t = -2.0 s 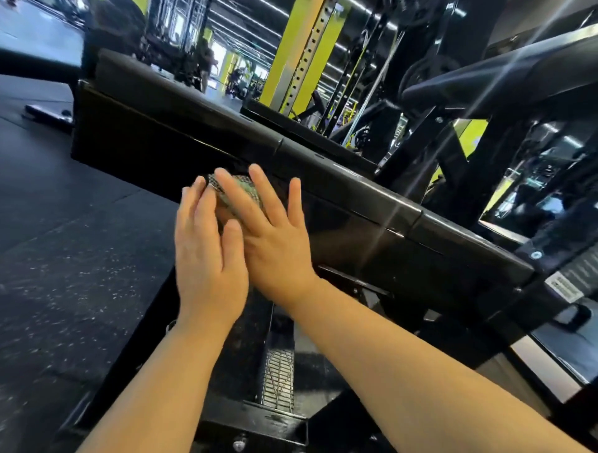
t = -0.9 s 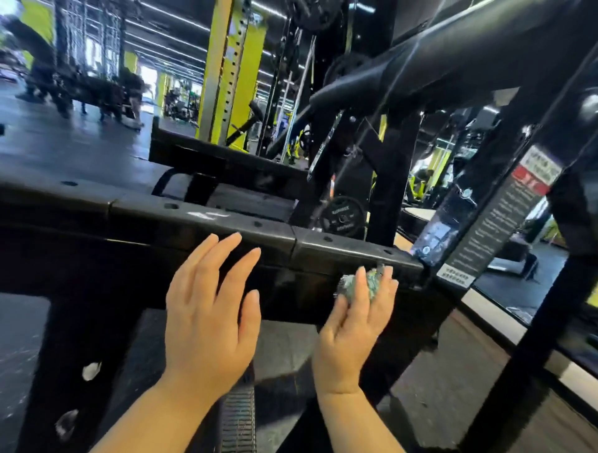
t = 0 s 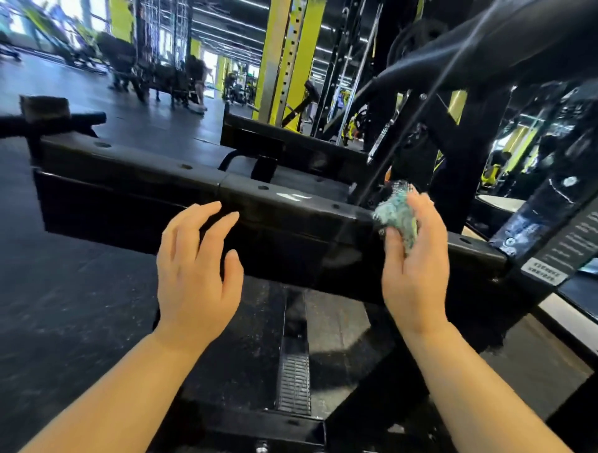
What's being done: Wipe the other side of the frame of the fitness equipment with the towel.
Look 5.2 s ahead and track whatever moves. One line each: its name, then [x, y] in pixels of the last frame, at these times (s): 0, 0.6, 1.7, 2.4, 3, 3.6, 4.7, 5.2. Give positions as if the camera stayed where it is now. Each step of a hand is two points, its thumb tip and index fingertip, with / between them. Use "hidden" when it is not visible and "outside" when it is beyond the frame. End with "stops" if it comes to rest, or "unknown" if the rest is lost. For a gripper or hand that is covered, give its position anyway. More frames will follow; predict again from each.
green fluffy towel: [395, 213] [337, 203] [316, 200] [246, 176] [251, 200] [267, 192] [240, 188] [174, 167]
left hand: [227, 243]/[226, 210] [237, 215]/[235, 186] [229, 241]/[228, 198] [185, 193]/[195, 174] [194, 232]/[187, 190] [204, 216]/[200, 180] [123, 196]/[109, 158] [88, 192]/[85, 162]
right hand: [387, 224]/[401, 189] [319, 195]/[312, 191] [296, 188]/[291, 185] [225, 166]/[218, 162] [243, 207]/[237, 192] [259, 165]/[246, 151] [217, 183]/[211, 173] [147, 165]/[166, 169]

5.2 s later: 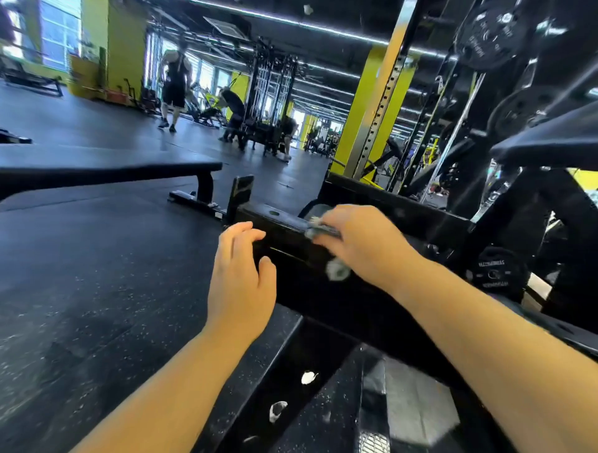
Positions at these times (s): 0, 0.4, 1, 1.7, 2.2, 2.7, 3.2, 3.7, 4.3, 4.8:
green fluffy towel: [327, 238] [245, 189] [254, 191] [288, 217] [534, 325] [527, 329] [513, 293] outside outside outside
left hand: [262, 253]/[263, 228] [265, 259]/[261, 232] [263, 263]/[257, 241] [287, 260]/[293, 239] [421, 300]/[422, 280] [502, 321]/[494, 291] [511, 322]/[500, 290] [584, 363]/[562, 331] [522, 334]/[511, 304] outside/[591, 352]
right hand: [308, 235]/[318, 238] [240, 190]/[256, 202] [255, 186]/[261, 191] [280, 220]/[289, 220] [506, 311]/[486, 300] [517, 320]/[492, 299] [504, 290]/[494, 292] [566, 316]/[560, 306] [533, 301]/[521, 300] outside

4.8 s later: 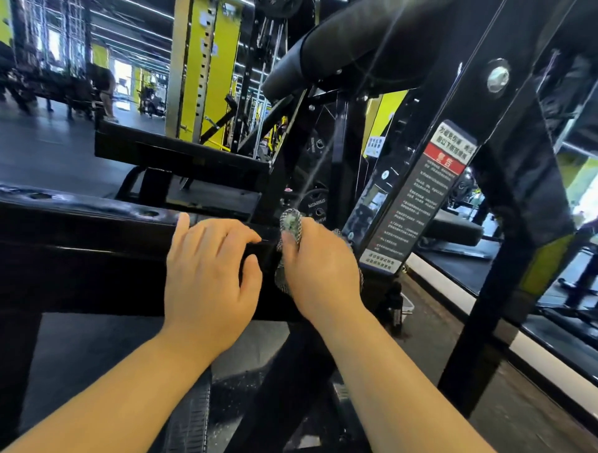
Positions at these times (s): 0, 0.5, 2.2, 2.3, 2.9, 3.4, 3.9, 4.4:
green fluffy towel: [292, 234] [355, 167] hidden outside outside outside outside outside
left hand: [248, 253]/[252, 242] [302, 208]/[297, 207] unknown
right hand: [283, 228]/[290, 234] [397, 146]/[351, 138] unknown

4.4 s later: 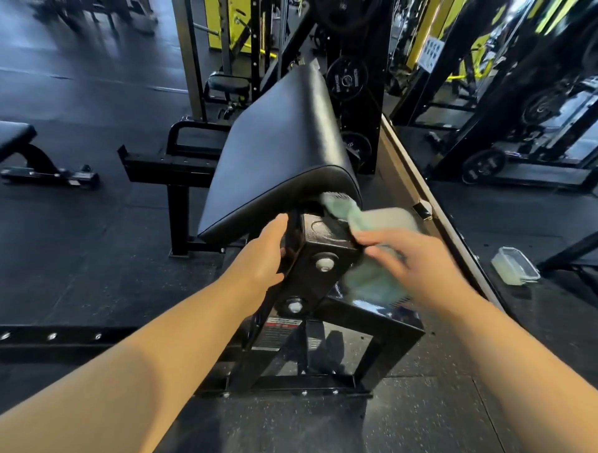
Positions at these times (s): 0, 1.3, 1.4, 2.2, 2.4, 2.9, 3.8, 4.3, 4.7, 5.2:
green fluffy towel: [369, 243] [296, 231] [310, 243] [284, 296] [293, 288] [276, 293] [252, 333] [253, 324] [259, 295] [294, 292]
left hand: [284, 215]/[288, 217] [272, 221]/[276, 209] [262, 229]/[258, 210] [268, 277]/[274, 269] [278, 242]/[293, 244] [269, 289]/[268, 270] [241, 330]/[243, 323] [247, 310]/[259, 310] [256, 297]/[269, 299] [277, 262]/[277, 241]
right hand: [362, 247]/[351, 233] [291, 221]/[295, 199] [279, 232]/[283, 198] [304, 265]/[325, 223] [283, 303]/[289, 256] [279, 342]/[274, 318] [266, 344]/[271, 331] [265, 341]/[267, 334] [264, 340]/[263, 338] [282, 337]/[277, 337]

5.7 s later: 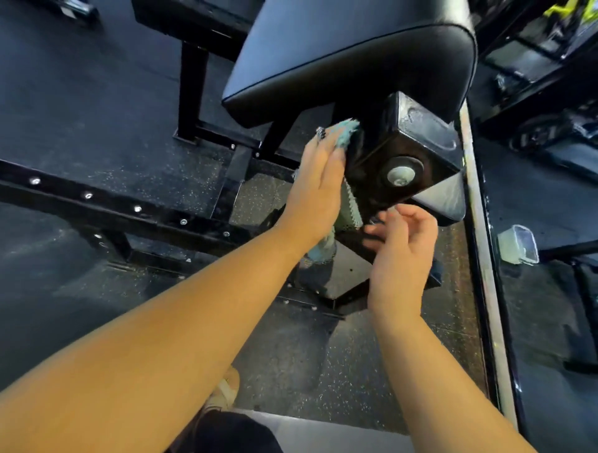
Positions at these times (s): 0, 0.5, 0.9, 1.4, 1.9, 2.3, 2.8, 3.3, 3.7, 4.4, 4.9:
green fluffy towel: [341, 191] [401, 150] [387, 163] [320, 208] [231, 255] [151, 249] [226, 222] [224, 221] [91, 192] [54, 184] [9, 169]
left hand: [337, 148]/[346, 125] [403, 94]/[417, 84] [395, 119]/[398, 95] [319, 197]/[332, 200] [231, 228]/[239, 240] [146, 244]/[169, 247] [127, 243]/[140, 220] [115, 239]/[119, 203] [62, 211]/[60, 179] outside outside
right hand: [391, 211]/[394, 205] [441, 160]/[442, 149] [434, 150]/[469, 124] [403, 187]/[450, 166] [273, 245]/[319, 216] [130, 249]/[156, 228] [228, 227]/[236, 213] [232, 234]/[230, 217] [105, 202]/[97, 190] [46, 176]/[31, 164] [1, 162]/outside

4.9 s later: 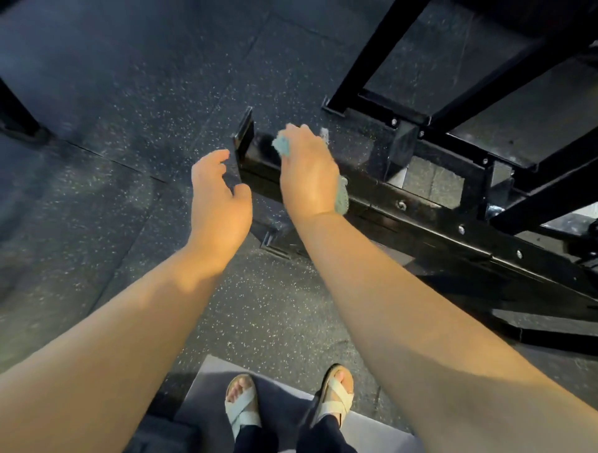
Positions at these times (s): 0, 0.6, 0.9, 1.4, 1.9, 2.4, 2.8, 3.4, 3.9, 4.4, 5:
green fluffy towel: [304, 161] [275, 152] [278, 165] [279, 166] [350, 246] [337, 217] [305, 182] [351, 209] [441, 247] [545, 290] [532, 300]
left hand: [236, 186]/[228, 149] [246, 188]/[253, 143] [244, 192]/[248, 143] [249, 190]/[238, 141] [278, 218]/[265, 179] [291, 230]/[277, 198] [280, 215]/[279, 189] [334, 243]/[329, 217] [374, 276]/[384, 249] [413, 280]/[430, 253] [471, 298]/[511, 289]
right hand: [302, 151]/[289, 137] [276, 164]/[271, 144] [299, 187]/[282, 175] [273, 146]/[266, 138] [364, 261]/[344, 247] [369, 237]/[341, 221] [309, 208]/[288, 189] [359, 216]/[349, 204] [435, 249]/[447, 246] [523, 286]/[573, 293] [517, 295]/[563, 301]

